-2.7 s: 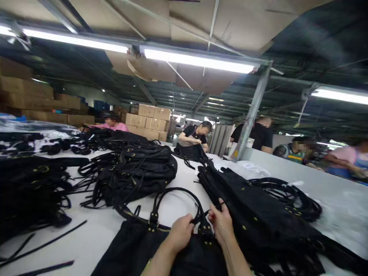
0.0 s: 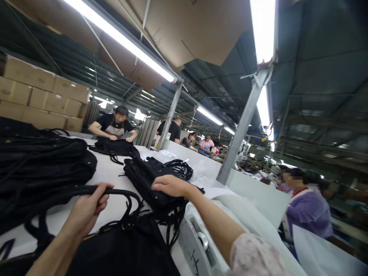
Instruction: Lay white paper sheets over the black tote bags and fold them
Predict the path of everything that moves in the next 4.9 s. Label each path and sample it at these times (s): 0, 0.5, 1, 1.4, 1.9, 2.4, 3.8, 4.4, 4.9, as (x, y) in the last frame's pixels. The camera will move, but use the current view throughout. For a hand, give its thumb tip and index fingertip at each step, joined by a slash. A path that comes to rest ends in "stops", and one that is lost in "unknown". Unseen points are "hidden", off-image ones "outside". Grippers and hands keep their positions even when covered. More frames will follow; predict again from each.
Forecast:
black tote bag: (91, 270) (123, 255) (117, 256) (85, 267) outside outside (46, 273) (59, 267) (65, 265)
small white paper strip: hidden hidden hidden (144, 216) (113, 188) (122, 184) (114, 183) stops
right hand: (154, 190)/(153, 193) (228, 245)/(221, 236) (224, 222)/(225, 226) (148, 245)/(146, 248) (105, 213)/(99, 218) (101, 184)/(111, 185) (83, 186)/(99, 191) (85, 186)/(96, 189) (87, 186)/(99, 187)

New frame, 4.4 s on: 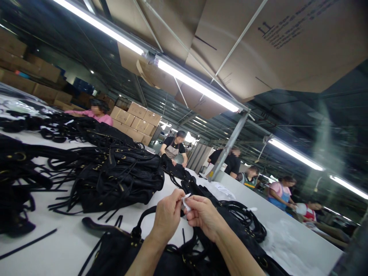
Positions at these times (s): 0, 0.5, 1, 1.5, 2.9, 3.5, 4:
black tote bag: (164, 259) (166, 260) (167, 261) (165, 262) (152, 275) outside outside
small white paper strip: (186, 202) (186, 202) (186, 202) (183, 204) (173, 184) stops
left hand: (179, 201)/(185, 203) (181, 200)/(187, 200) (179, 202)/(185, 203) (176, 200)/(181, 204) (159, 219)/(156, 226) (150, 204)/(150, 210) (169, 243)/(165, 251)
right hand: (181, 198)/(184, 204) (183, 199)/(187, 204) (183, 200)/(187, 204) (181, 193)/(182, 198) (166, 234)/(164, 234) (174, 207)/(174, 204) outside

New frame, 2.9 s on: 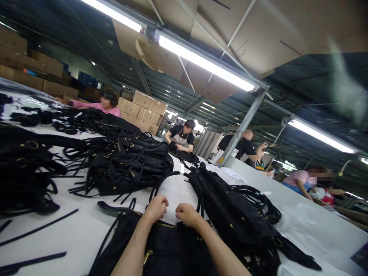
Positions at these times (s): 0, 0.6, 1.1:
black tote bag: (167, 249) (167, 257) outside
left hand: (171, 201)/(168, 208) (161, 188)/(162, 194) (182, 223)/(178, 231)
right hand: (178, 215)/(176, 215) (185, 191)/(185, 188) outside

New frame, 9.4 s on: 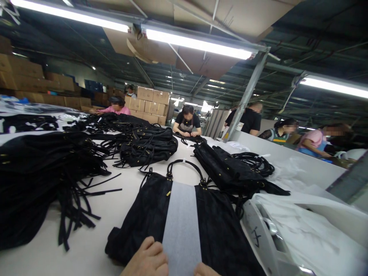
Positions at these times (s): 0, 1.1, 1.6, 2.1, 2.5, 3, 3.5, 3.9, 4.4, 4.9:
long white paper sheet: (182, 228) (182, 225) (182, 224) (181, 220) (183, 210) stops
piece of clear tape: hidden hidden hidden hidden hidden (281, 235) outside (199, 218) (191, 203) (190, 201)
left hand: (170, 266)/outside (157, 257)/(166, 237) (162, 252)/(167, 253) (178, 259)/(187, 255) (179, 253)/(190, 235) (181, 252)/(189, 232) (180, 253)/(189, 222) (184, 262)/(191, 220) (187, 239)/(192, 224) (188, 237)/(193, 222)

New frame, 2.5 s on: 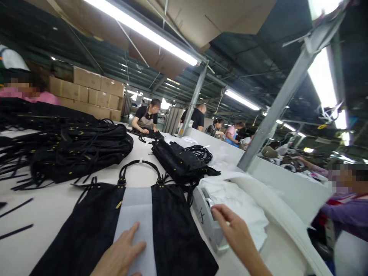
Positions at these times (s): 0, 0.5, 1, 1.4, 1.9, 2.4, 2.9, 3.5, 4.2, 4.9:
piece of clear tape: hidden (217, 210) (231, 258) (154, 225) (148, 209) stops
piece of clear tape: hidden hidden hidden hidden hidden hidden hidden hidden (220, 213) (231, 252)
left hand: outside/(145, 249) outside/(144, 246) outside/(144, 234) outside/(146, 230) (141, 256)/(147, 234) (142, 253)/(148, 232) (142, 261)/(148, 231) (148, 262)/(146, 233) (138, 252)/(140, 220) (138, 258)/(140, 225)
right hand: (211, 213)/(208, 217) (220, 212)/(221, 221) (236, 264)/(244, 275) (155, 222)/(158, 224) (145, 204)/(147, 208) (147, 204)/(146, 207) (146, 208)/(148, 191) (150, 191)/(151, 186) (221, 213)/(223, 221) (227, 251)/(236, 263)

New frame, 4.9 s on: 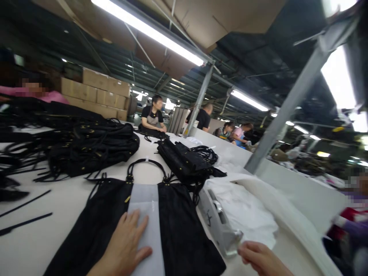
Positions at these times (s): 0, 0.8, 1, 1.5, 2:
piece of clear tape: (236, 249) (131, 202) (131, 200) (135, 205) (135, 206)
left hand: (146, 250)/(147, 219) (142, 238)/(146, 220) (143, 237)/(147, 219) (145, 234)/(148, 221) (150, 241)/(148, 220)
right hand: (232, 249)/(241, 260) (130, 200)/(132, 204) (130, 199)/(132, 204) (137, 196)/(136, 195) (134, 205)/(137, 193)

